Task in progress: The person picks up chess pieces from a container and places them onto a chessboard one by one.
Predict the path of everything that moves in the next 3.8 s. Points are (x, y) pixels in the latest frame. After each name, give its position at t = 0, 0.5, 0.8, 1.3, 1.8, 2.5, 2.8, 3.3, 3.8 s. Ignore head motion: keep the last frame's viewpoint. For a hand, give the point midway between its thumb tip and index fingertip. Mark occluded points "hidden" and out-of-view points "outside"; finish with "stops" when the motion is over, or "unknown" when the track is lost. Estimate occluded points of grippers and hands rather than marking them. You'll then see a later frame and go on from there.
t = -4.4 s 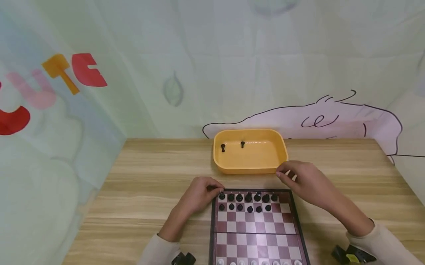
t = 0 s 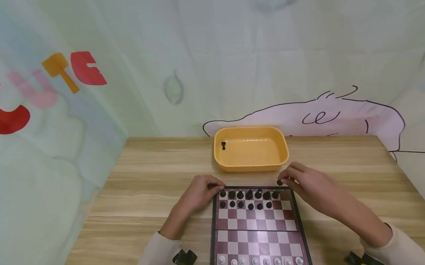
black chess pawn: (280, 183) (280, 194) (279, 199) (276, 204) stops
right hand: (273, 180) (273, 192) (273, 197) (269, 202) (268, 202) (269, 197) (267, 177) (249, 152) (234, 142)

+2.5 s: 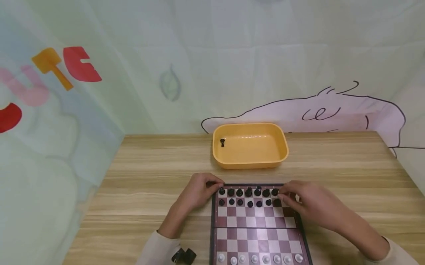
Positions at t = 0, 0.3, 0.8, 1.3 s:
right hand: (269, 195) (268, 175) (249, 150) (234, 140)

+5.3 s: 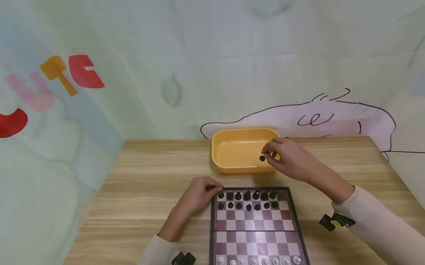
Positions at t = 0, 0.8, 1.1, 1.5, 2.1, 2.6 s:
black chess rook: (263, 158) (280, 185) (281, 193) stops
right hand: (255, 157) (272, 182) (273, 188) (272, 192) (272, 192) unknown

